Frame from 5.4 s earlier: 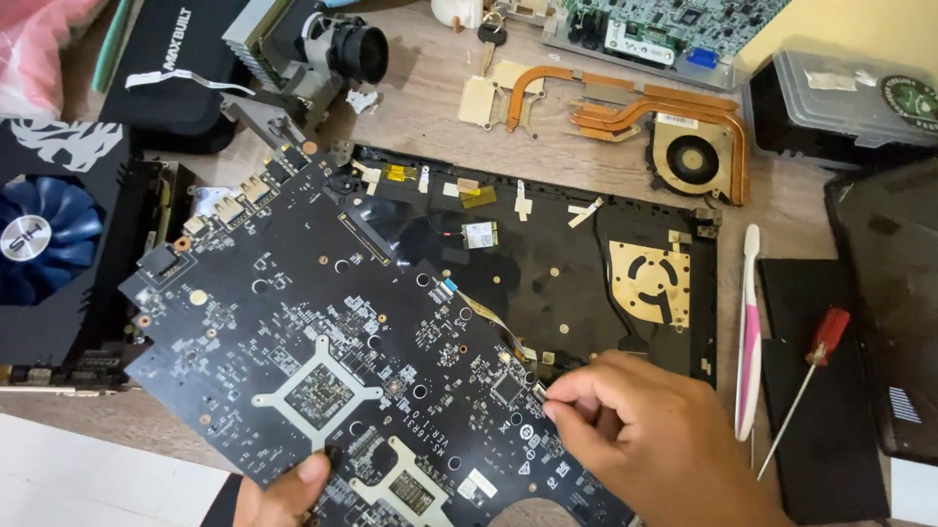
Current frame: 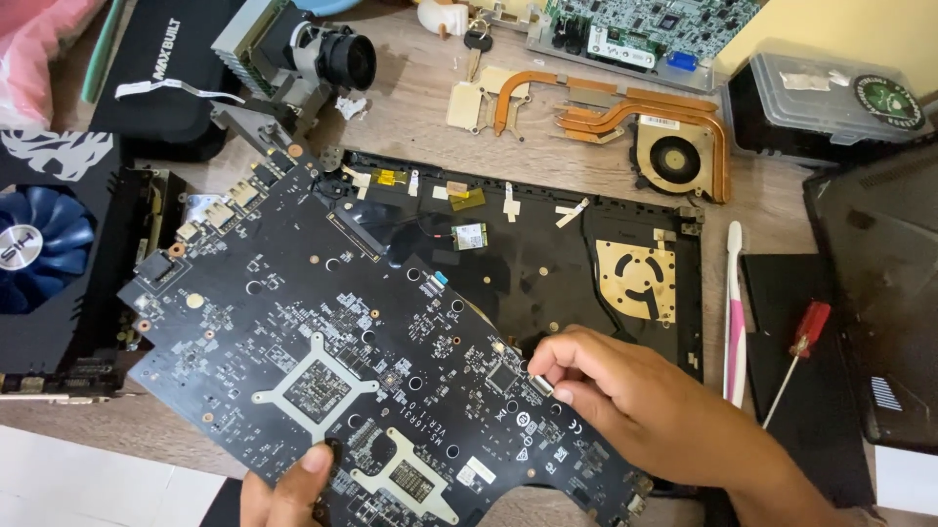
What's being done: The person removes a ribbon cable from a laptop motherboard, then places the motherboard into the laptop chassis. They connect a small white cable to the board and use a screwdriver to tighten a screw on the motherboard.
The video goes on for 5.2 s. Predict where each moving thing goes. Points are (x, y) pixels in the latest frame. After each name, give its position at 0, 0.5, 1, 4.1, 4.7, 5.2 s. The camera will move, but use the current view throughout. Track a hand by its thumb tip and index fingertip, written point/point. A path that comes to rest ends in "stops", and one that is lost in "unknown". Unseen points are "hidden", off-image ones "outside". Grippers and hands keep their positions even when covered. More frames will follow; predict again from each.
black laptop motherboard: hidden hidden (344, 366) (317, 351) (319, 354) (329, 351)

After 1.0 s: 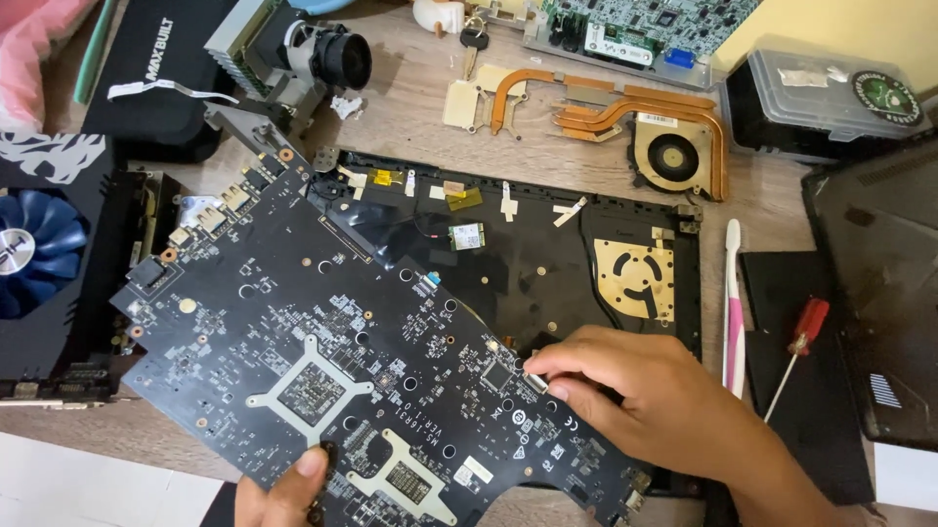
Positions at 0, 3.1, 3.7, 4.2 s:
black laptop motherboard: (342, 366) (315, 350) (318, 354) (327, 351)
left hand: (335, 473)/(316, 478) (201, 449)/(234, 416) (254, 471)/(227, 415) (279, 460)/(237, 463)
right hand: (559, 383)/(529, 371) (557, 379)/(540, 389) (557, 380)/(530, 384) (568, 370)/(535, 380)

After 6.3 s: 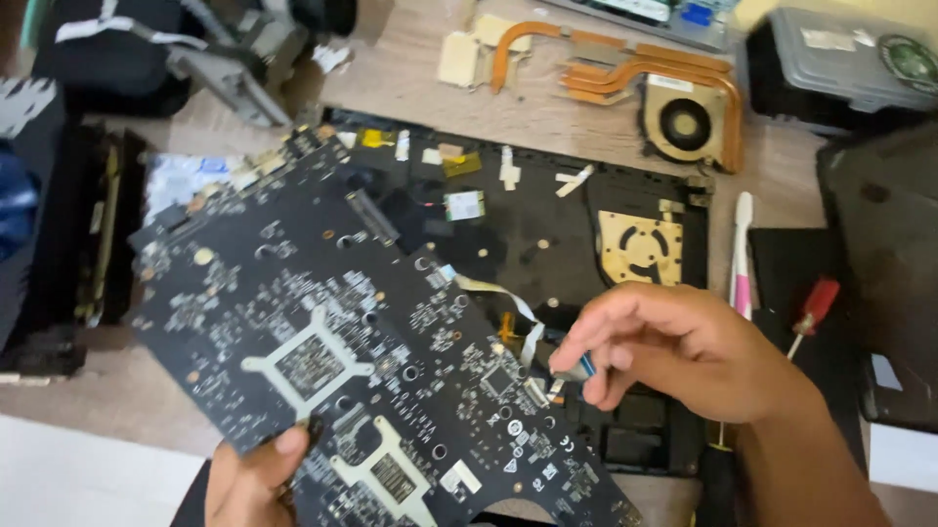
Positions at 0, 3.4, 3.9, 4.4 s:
black laptop motherboard: (349, 344) (322, 345) stops
left hand: (298, 429)/(312, 432) (232, 439)/(197, 464) (275, 457)/(217, 448) (283, 461)/(211, 455)
right hand: (608, 351)/(567, 348) (544, 380)/(544, 383) (543, 379)/(548, 375) (542, 380)/(547, 370)

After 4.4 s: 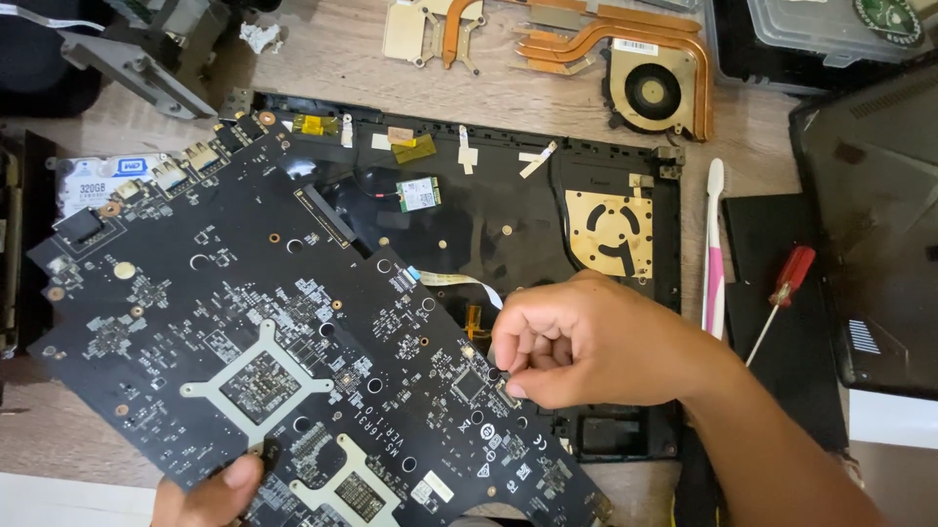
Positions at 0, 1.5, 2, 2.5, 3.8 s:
left hand: (249, 480)/(165, 485) (226, 464)/(181, 473) (213, 469)/(184, 454) (186, 449)/(202, 425) (245, 478)/(175, 448)

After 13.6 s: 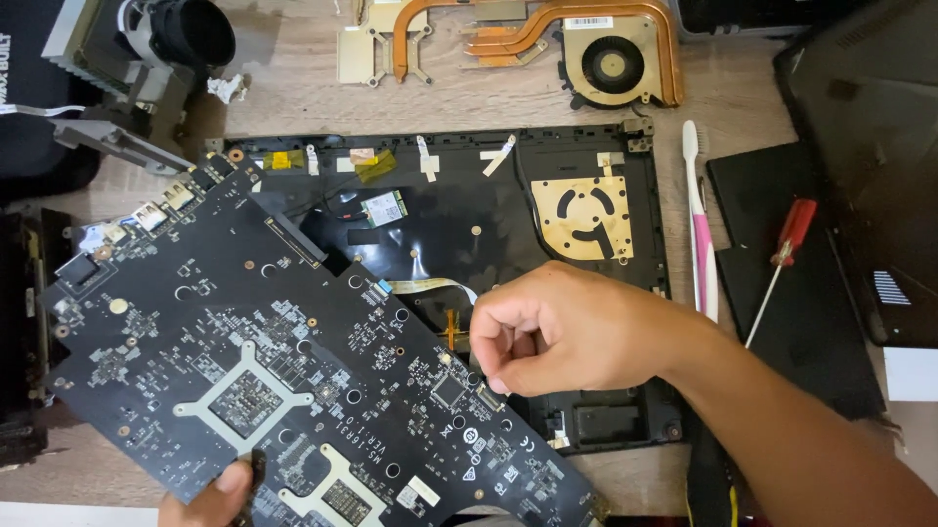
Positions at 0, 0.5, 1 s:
right hand: (500, 383)/(501, 385) (522, 395)/(491, 395) (511, 392)/(509, 389)

